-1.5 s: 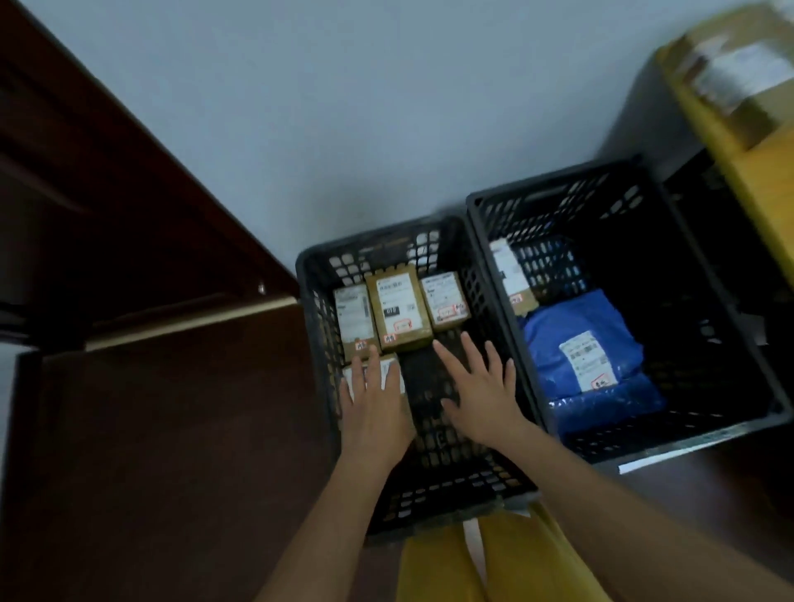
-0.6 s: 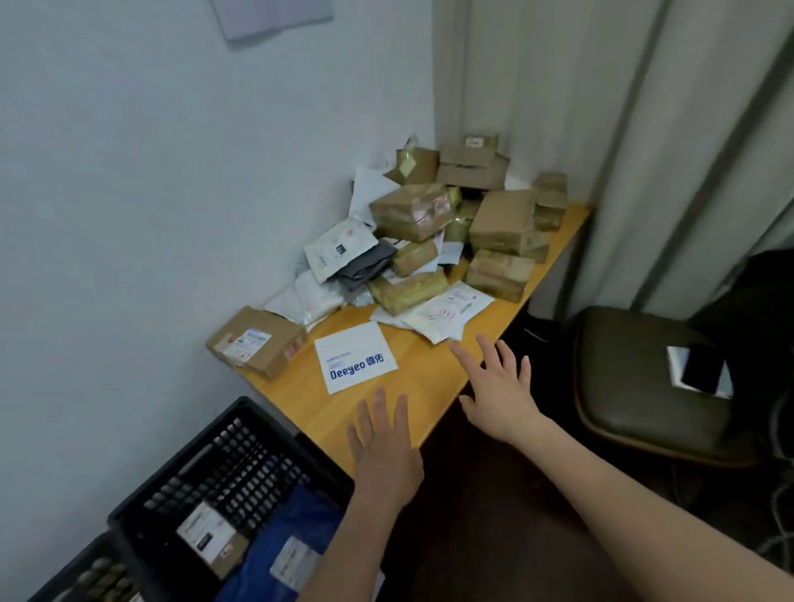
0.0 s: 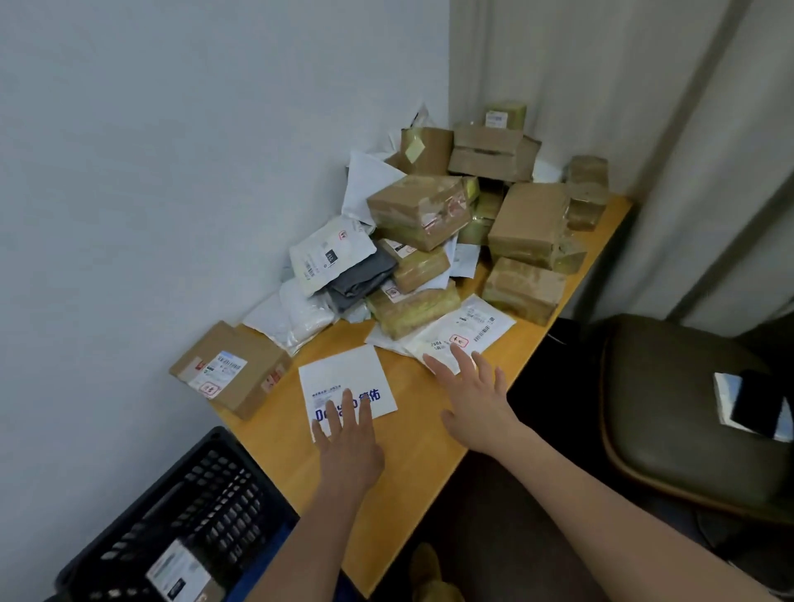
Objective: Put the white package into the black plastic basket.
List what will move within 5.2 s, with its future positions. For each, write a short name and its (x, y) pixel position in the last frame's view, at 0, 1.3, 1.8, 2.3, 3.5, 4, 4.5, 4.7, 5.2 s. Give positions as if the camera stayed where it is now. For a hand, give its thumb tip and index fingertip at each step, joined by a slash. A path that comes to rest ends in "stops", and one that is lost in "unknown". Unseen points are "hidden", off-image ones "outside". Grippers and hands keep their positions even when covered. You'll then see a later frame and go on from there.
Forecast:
white mailer with blue logo: (346, 387) (324, 338) (305, 338) (332, 337) (270, 370) (200, 512) outside outside outside
left hand: (371, 437)/(361, 390) (314, 359)/(321, 338) (279, 365)/(283, 345) (305, 326)/(305, 324) (256, 428)/(250, 423) outside/(161, 568) outside outside outside
right hand: (450, 406)/(428, 349) (374, 339)/(375, 324) (348, 321)/(339, 309) (339, 294)/(316, 290) (332, 353)/(309, 347) (239, 471)/(209, 454) outside/(245, 597) outside outside

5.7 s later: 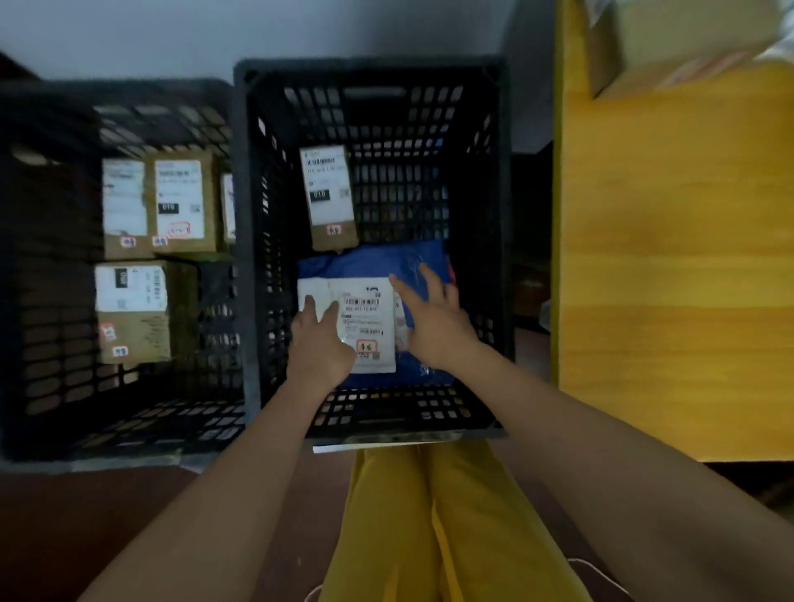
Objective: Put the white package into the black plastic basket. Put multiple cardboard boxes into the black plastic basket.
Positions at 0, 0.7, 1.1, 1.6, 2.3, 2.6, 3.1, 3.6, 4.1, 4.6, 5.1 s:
flat cardboard box with blue-and-white label: (680, 35) (680, 35) outside (685, 21) (488, 160) (347, 224) (271, 269) (138, 234) (65, 296) (206, 313) (220, 311)
left hand: (342, 341)/(329, 297) (520, 168)/(524, 64) (641, 87)/(610, 5) (647, 68)/(604, 84) (455, 235)/(435, 199) (248, 286)/(236, 236) (193, 343)/(192, 323) (12, 289)/(57, 283) outside/(1, 286) (158, 342)/(178, 309) (165, 351)/(165, 306)
right hand: (414, 333)/(394, 272) (654, 174)/(674, 47) (746, 112)/outside (769, 66)/(740, 58) (662, 183)/(630, 116) (552, 189)/(484, 129) (429, 207)/(354, 164) (243, 200)/(198, 150) (64, 326)/(120, 274) (190, 363)/(218, 312) (217, 351)/(251, 303)

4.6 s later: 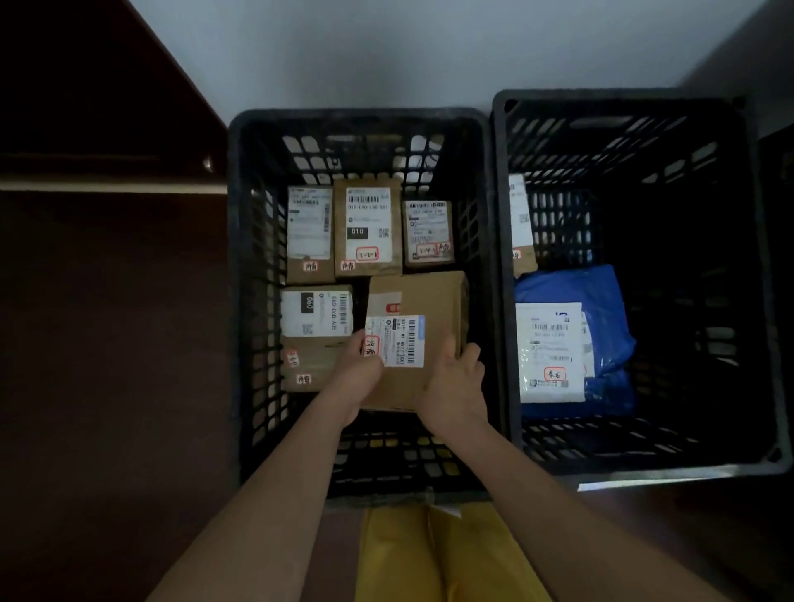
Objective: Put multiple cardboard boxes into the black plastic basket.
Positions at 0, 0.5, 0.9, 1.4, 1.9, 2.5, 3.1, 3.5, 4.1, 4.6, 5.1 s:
left hand: (379, 369)/(387, 335) (365, 379)/(355, 332) (356, 381)/(339, 336) (353, 381)/(336, 333) (394, 366)/(385, 272) outside outside outside outside outside unknown
right hand: (421, 392)/(443, 337) (408, 380)/(431, 329) (410, 390)/(424, 354) (383, 389)/(401, 329) (465, 381)/(466, 278) outside outside outside outside outside unknown

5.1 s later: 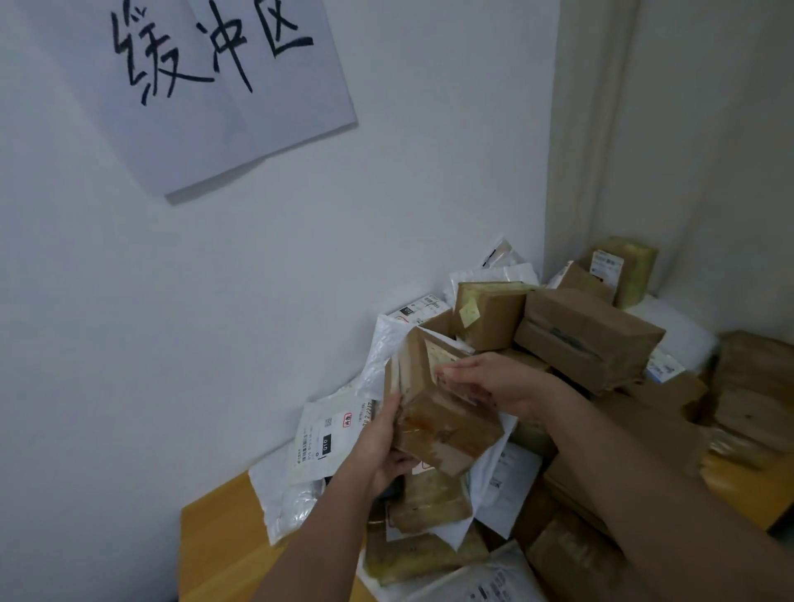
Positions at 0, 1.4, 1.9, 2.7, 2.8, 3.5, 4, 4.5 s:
thick taped cardboard box with yellowish label: (442, 402) (389, 341) (343, 422) outside outside outside outside outside
left hand: (402, 384)/(422, 408) (378, 394)/(370, 363) (282, 447)/(323, 453) outside outside outside outside outside
right hand: (444, 376)/(431, 374) (449, 353)/(440, 331) (369, 407)/(373, 393) outside outside outside outside outside

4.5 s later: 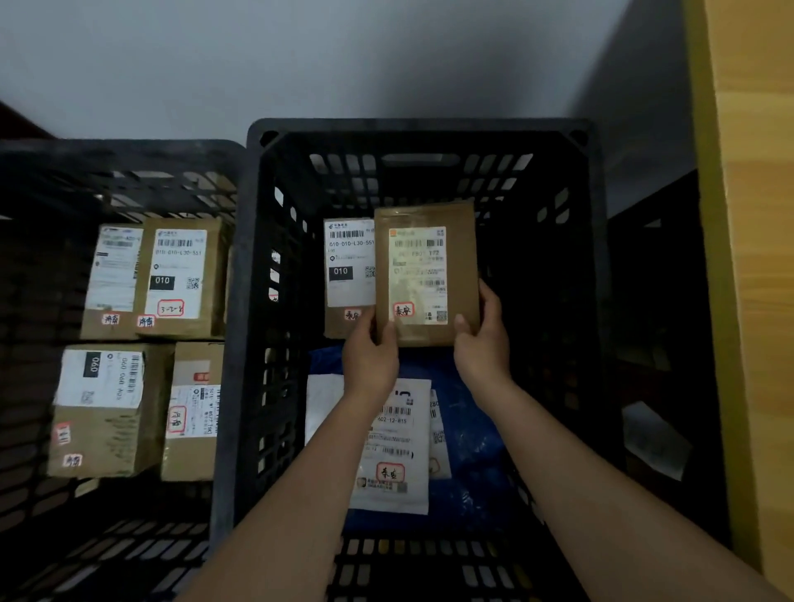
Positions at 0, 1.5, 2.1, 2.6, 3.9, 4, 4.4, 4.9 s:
left hand: (389, 320)/(388, 302) (522, 329)/(506, 153) unknown
right hand: (461, 316)/(482, 277) (659, 363)/outside unknown

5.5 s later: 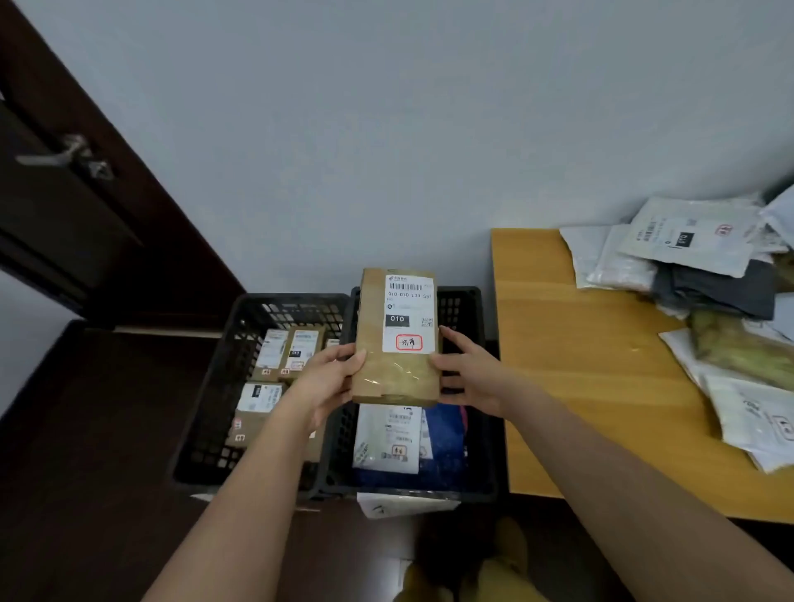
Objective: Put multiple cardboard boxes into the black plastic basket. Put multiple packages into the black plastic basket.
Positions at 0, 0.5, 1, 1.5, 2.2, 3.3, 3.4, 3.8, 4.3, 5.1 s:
narrow cardboard box with 010 label: (397, 336) (382, 345) (322, 361) (290, 410) (340, 430) (323, 418) (318, 417) (319, 430) (319, 430) hidden
left hand: (366, 354)/(367, 348) (346, 345)/(347, 345) (279, 358)/(284, 359) (229, 398)/(238, 391) (291, 425)/(296, 417) (245, 419)/(253, 399) (242, 416)/(242, 392) (244, 404)/(244, 366) (364, 405)/(381, 348) outside
right hand: (426, 363)/(436, 329) (397, 345)/(407, 322) (328, 347)/(340, 333) (264, 400)/(282, 389) (301, 429)/(319, 411) (274, 434)/(291, 397) (271, 429)/(288, 389) (278, 423)/(302, 379) (406, 440)/(455, 402) outside

